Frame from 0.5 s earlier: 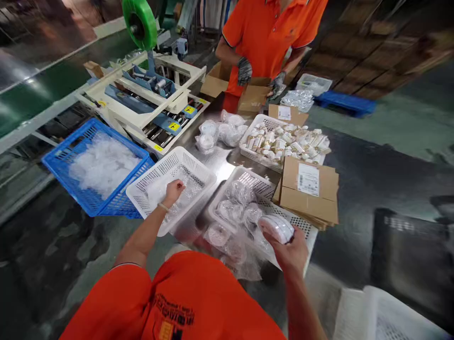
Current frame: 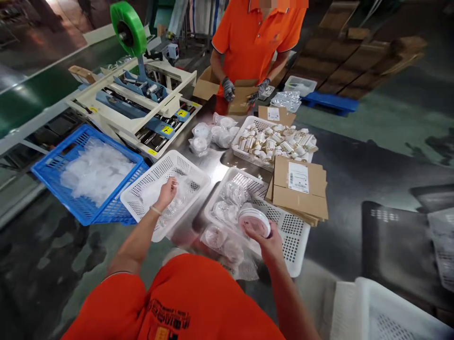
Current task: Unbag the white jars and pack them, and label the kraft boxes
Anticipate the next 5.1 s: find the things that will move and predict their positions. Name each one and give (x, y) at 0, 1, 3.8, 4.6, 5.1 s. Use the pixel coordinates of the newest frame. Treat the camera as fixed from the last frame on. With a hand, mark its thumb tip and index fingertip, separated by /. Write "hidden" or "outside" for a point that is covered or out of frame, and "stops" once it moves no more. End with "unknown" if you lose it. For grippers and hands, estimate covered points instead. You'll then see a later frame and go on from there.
stack of flat labeled kraft boxes: (299, 189) (299, 189) (273, 206) (259, 213) (261, 192)
white perforated basket of bagged jars: (257, 219) (257, 219) (257, 219) (246, 200) (240, 191)
clear plastic bag: (169, 195) (258, 215) hidden hidden hidden
left hand: (175, 189)/(180, 187) (239, 225)/(255, 213) (278, 236)/(275, 233) unknown
right hand: (246, 225)/(256, 218) (249, 229)/(251, 215) (310, 212)/(295, 196) (232, 211)/(242, 195) (274, 215)/(289, 203)

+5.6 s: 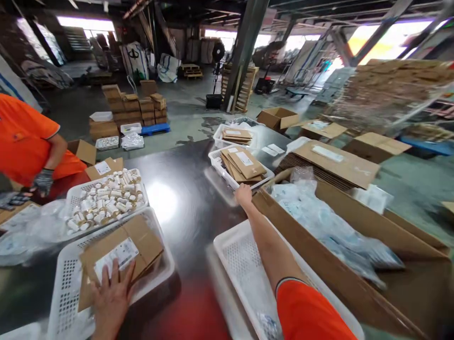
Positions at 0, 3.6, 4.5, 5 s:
stack of flat kraft boxes with handwritten mark: (243, 162) (264, 197) (220, 327) (220, 297)
white perforated basket of white jars: (240, 172) (154, 290) hidden hidden
left hand: (134, 280)/(136, 266) outside/(95, 316) unknown
right hand: (236, 193)/(240, 188) (286, 213)/(276, 204) outside/(239, 324) (226, 338)/(246, 309)

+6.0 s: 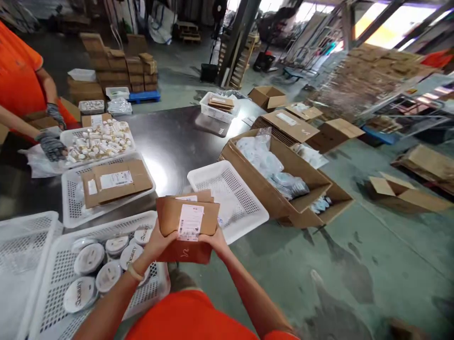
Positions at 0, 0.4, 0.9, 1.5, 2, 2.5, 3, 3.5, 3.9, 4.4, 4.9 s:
stack of flat kraft boxes with handwritten mark: (187, 227) (190, 209) (176, 215) (154, 220) stops
white perforated basket of white jars: (99, 276) (104, 274) (128, 262) (120, 265) (103, 270) stops
clear plastic bag: hidden hidden hidden outside (35, 286) (80, 271) (38, 261) (96, 269) (91, 261) (92, 243) (99, 251)
round white jar: hidden hidden (144, 231) (144, 231) (144, 231) (144, 231) (144, 231) (135, 240) (124, 250) (112, 256) (106, 258)
left hand: (179, 228)/(169, 212) (151, 244)/(150, 232) (44, 321)/(50, 292) outside (42, 289)/(32, 291) (53, 277)/(62, 274) (61, 273)/(50, 280) (90, 276)/(92, 274) (100, 281)/(100, 269) (94, 271)/(98, 256) (96, 269)/(100, 248)
right hand: (195, 235)/(201, 214) (194, 209)/(205, 199) (177, 211)/(181, 209) (138, 236)/(152, 230) (28, 287)/(45, 281) (99, 249)/(99, 253) (137, 240)/(136, 228) unknown

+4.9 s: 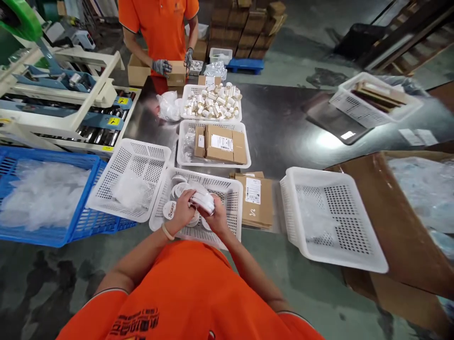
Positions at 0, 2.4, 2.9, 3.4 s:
clear plastic bag: (199, 194) hidden (218, 195) (224, 193)
round white jar: (202, 201) hidden (220, 195) (224, 193)

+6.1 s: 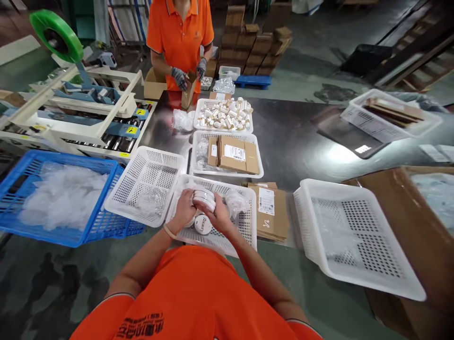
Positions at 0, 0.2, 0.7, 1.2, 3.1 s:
round white jar: (204, 200) (201, 201) (208, 204) (233, 228) hidden
clear plastic bag: (203, 195) (200, 195) (207, 199) (234, 228) hidden
left hand: (192, 206)/(198, 193) (194, 207)/(200, 193) (203, 211)/(211, 200) (199, 202)/(197, 194) (181, 206)/(183, 196)
right hand: (199, 205)/(205, 193) (203, 210)/(206, 194) (208, 215)/(212, 196) (245, 231)/(243, 230) (192, 206)/(199, 195)

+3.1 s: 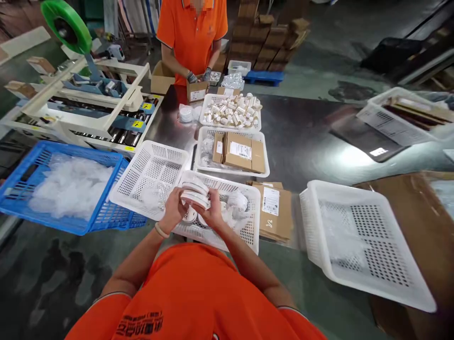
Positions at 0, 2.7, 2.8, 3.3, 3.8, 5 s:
clear plastic bag: hidden hidden hidden hidden (152, 199) (184, 187)
left hand: (184, 202)/(187, 192) (196, 206)/(202, 197) (198, 206)/(205, 191) (213, 218)/(220, 205) (169, 187)/(168, 189) (176, 189)/(170, 189)
right hand: (195, 202)/(203, 191) (206, 203)/(216, 193) (208, 205)/(220, 195) (220, 217)/(220, 205) (233, 220)/(230, 221) (189, 193)/(196, 195)

